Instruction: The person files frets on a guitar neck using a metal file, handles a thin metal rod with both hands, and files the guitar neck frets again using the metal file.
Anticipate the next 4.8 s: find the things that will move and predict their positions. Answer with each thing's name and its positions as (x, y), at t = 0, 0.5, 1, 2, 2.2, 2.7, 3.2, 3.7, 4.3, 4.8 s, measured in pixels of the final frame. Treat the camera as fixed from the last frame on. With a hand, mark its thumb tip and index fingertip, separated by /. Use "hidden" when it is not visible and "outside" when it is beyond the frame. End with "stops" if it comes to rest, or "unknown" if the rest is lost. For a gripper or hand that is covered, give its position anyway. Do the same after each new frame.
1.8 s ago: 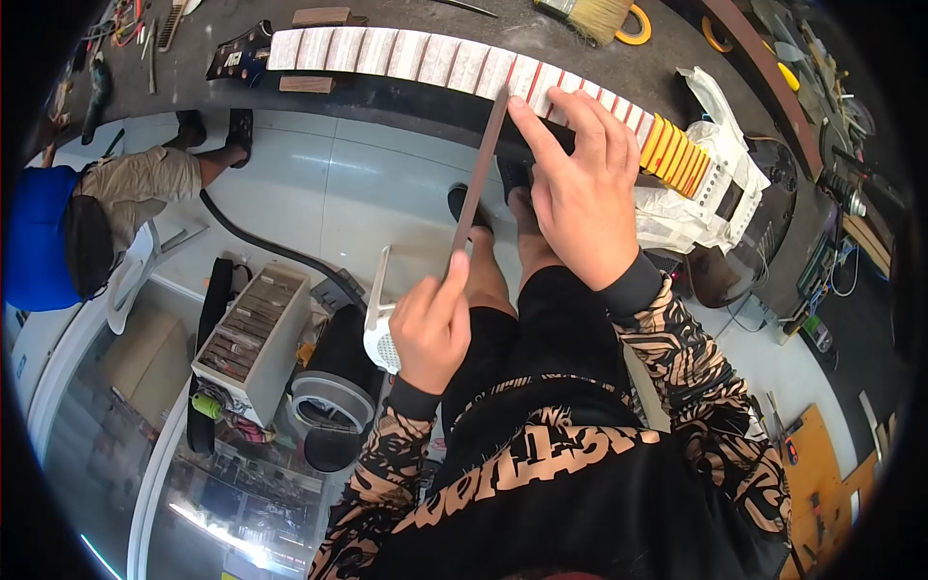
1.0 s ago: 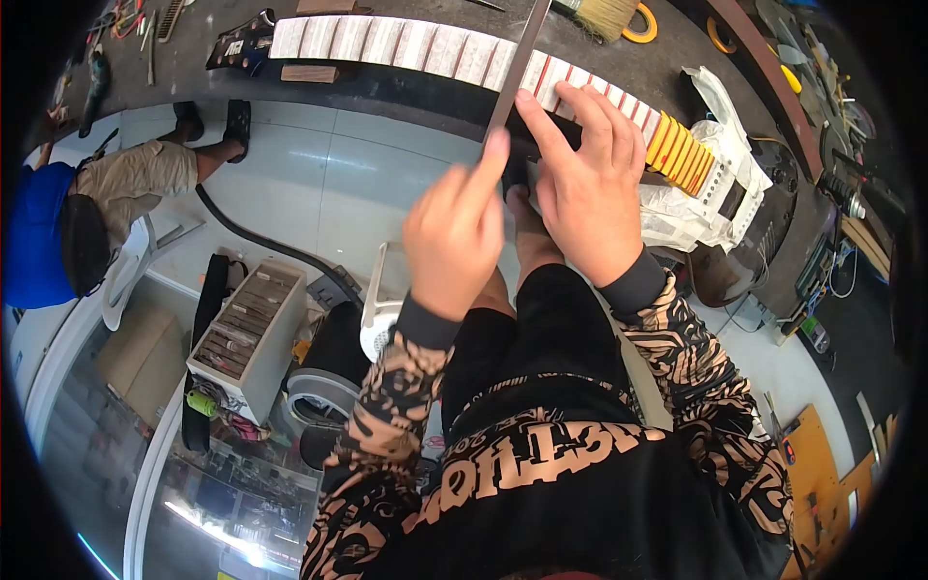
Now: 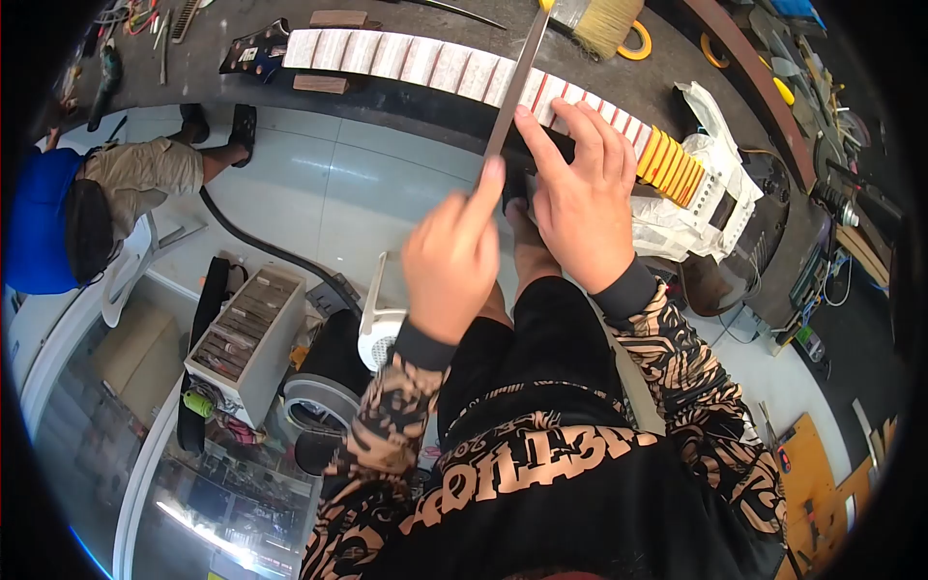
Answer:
long flat metal file: (515, 87) (514, 90) (510, 100) (484, 176) (516, 91) (520, 77) (524, 61) (531, 39) (527, 58) (521, 80)
left hand: (482, 214)/(498, 162) (480, 212)/(497, 161) (477, 222)/(493, 173) (451, 268)/(466, 230) (481, 207)/(497, 159) (485, 195)/(501, 144) (491, 187)/(509, 127) (495, 167)/(512, 113) (495, 166)/(512, 117) (488, 187)/(504, 140)

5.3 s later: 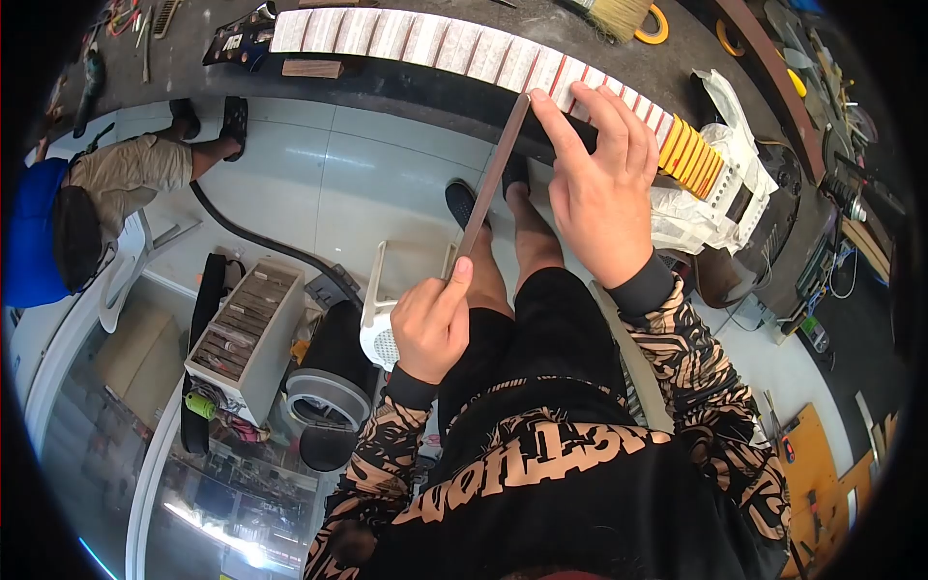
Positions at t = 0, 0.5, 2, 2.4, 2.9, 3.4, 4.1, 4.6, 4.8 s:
long flat metal file: (492, 181) (552, 26) (489, 182) (489, 172) (448, 77) (397, 268) (439, 25) outside outside
left hand: (453, 292)/(468, 255) (516, 140)/(537, 78) (453, 291)/(464, 259) (454, 289)/(469, 247) (453, 178)/(431, 113) (309, 488)/(327, 460) (147, 37)/(163, 46) outside outside
right hand: (578, 174)/(531, 99) (575, 172)/(532, 98) (576, 172)/(530, 99) (574, 173)/(529, 98) (583, 191)/(558, 95) (423, 412)/(425, 387) outside (556, 374)/(553, 358) (493, 364)/(499, 361)

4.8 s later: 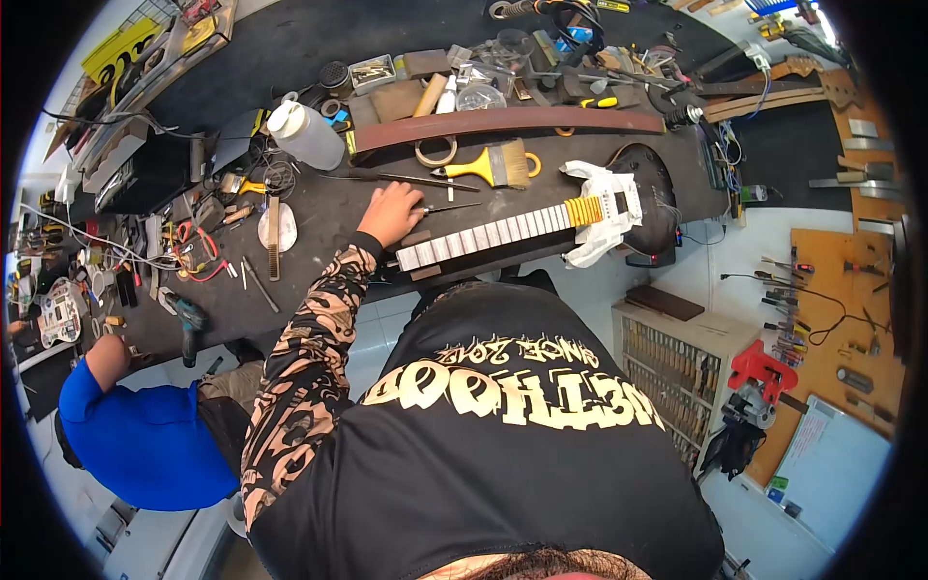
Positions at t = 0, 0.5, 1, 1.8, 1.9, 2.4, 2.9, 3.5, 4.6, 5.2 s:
thin file with wooden handle: (434, 209) (407, 205) (498, 266) (508, 265) (517, 297) (515, 293) (509, 266) (503, 246) (511, 274) (503, 245)
left hand: (418, 208)/(416, 201) (408, 223)/(400, 212) (510, 275)/(496, 260) (520, 285)/(512, 269) (521, 300)/(516, 283) (522, 303)/(515, 287) (518, 278)/(512, 257) (515, 264)/(508, 243) (520, 286)/(513, 266) (515, 261)/(508, 240)
right hand: (581, 364)/(584, 362) (595, 246)/(590, 243) (541, 247)/(518, 234) (535, 252)/(511, 236) stops

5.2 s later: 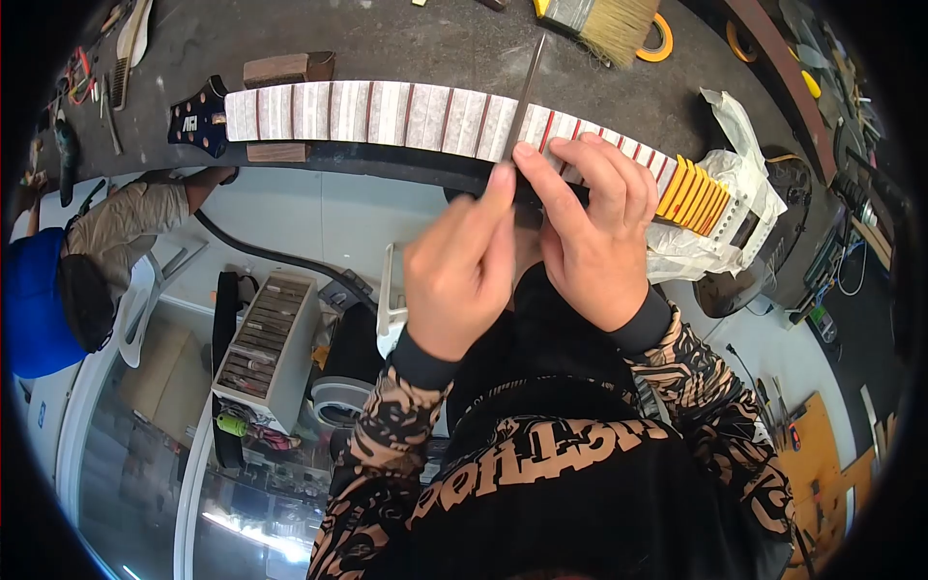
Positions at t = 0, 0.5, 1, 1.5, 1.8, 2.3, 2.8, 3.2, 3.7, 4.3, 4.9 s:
thin file with wooden handle: (509, 149) (491, 225) (484, 245) (498, 189) (475, 257) (513, 143) (492, 211) (475, 245) (487, 228) (509, 154) (492, 218)
left hand: (500, 211)/(510, 162) (477, 276)/(487, 239) (472, 286)/(480, 251) (485, 249)/(494, 208) (460, 299)/(467, 271) (501, 211)/(506, 173) (484, 256)/(488, 224) (461, 298)/(460, 272) (475, 274)/(482, 246) (500, 212)/(507, 172) (484, 266)/(486, 236)
right hand: (561, 213)/(516, 153) (556, 215)/(515, 154) (550, 218)/(517, 155) (554, 215)/(516, 153) (567, 216)/(519, 156) (562, 215)/(517, 172) stops

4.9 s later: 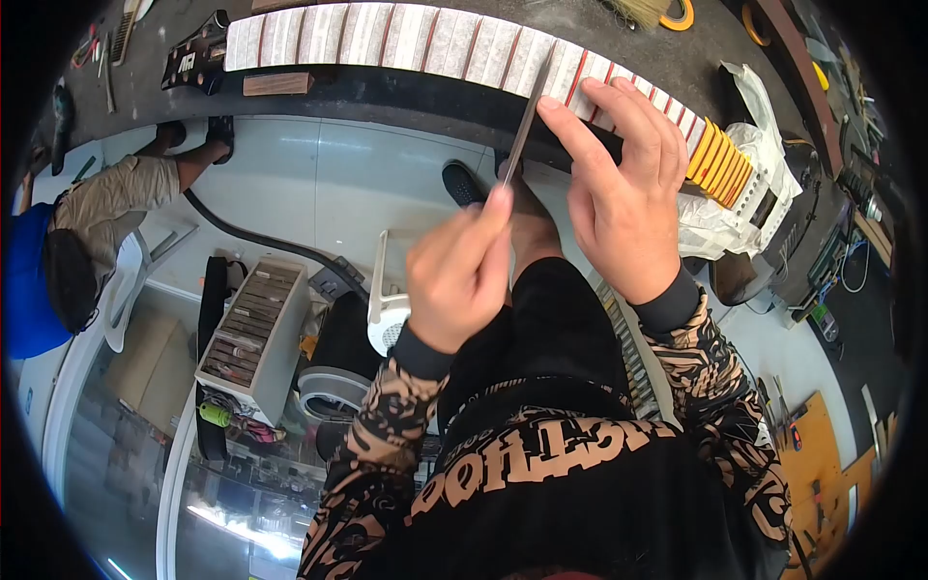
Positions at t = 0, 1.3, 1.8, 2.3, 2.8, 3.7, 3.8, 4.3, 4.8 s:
thin file with wooden handle: (512, 167) (503, 187) (537, 91) (498, 201) (513, 156) (539, 99) (500, 200) (542, 104) (529, 117)
left hand: (499, 225)/(507, 182) (490, 241)/(498, 205) (522, 158)/(536, 108) (483, 250)/(487, 214) (499, 210)/(508, 173) (520, 173)/(524, 129) (488, 246)/(492, 212) (511, 189)/(537, 130) (505, 194)/(526, 143)
right hand: (588, 170)/(541, 109) (586, 170)/(546, 110) (585, 171)/(542, 108) (589, 175)/(539, 111) (586, 177)/(541, 110) (588, 178)/(545, 106) (590, 179)/(546, 105) (599, 177)/(561, 93) (599, 176)/(555, 96)

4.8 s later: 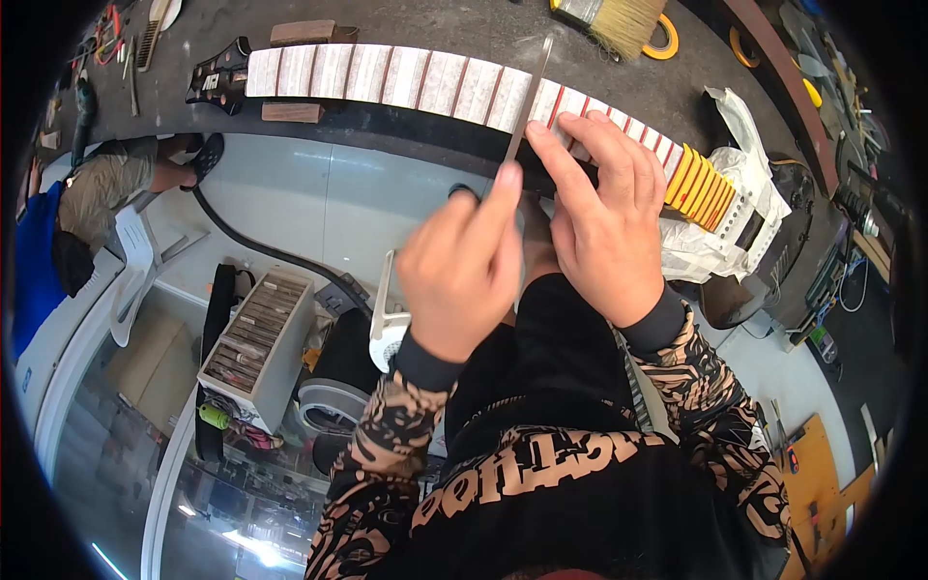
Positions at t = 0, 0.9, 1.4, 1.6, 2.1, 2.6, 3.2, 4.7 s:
thin file with wooden handle: (513, 149) (494, 210) (499, 201) (527, 120) (495, 210) (503, 199) (524, 135) (533, 109)
left hand: (492, 220)/(508, 174) (478, 255)/(494, 220) (479, 257)/(494, 217) (510, 193)/(524, 138) (478, 258)/(495, 219) (483, 252)/(499, 212) (510, 202)/(523, 150) (515, 187)/(529, 139)
right hand: (579, 203)/(534, 131) (564, 201)/(532, 130) (567, 199)/(534, 129) (565, 204)/(532, 132) (560, 204)/(531, 130) (575, 200)/(535, 127) (583, 199)/(534, 128) unknown

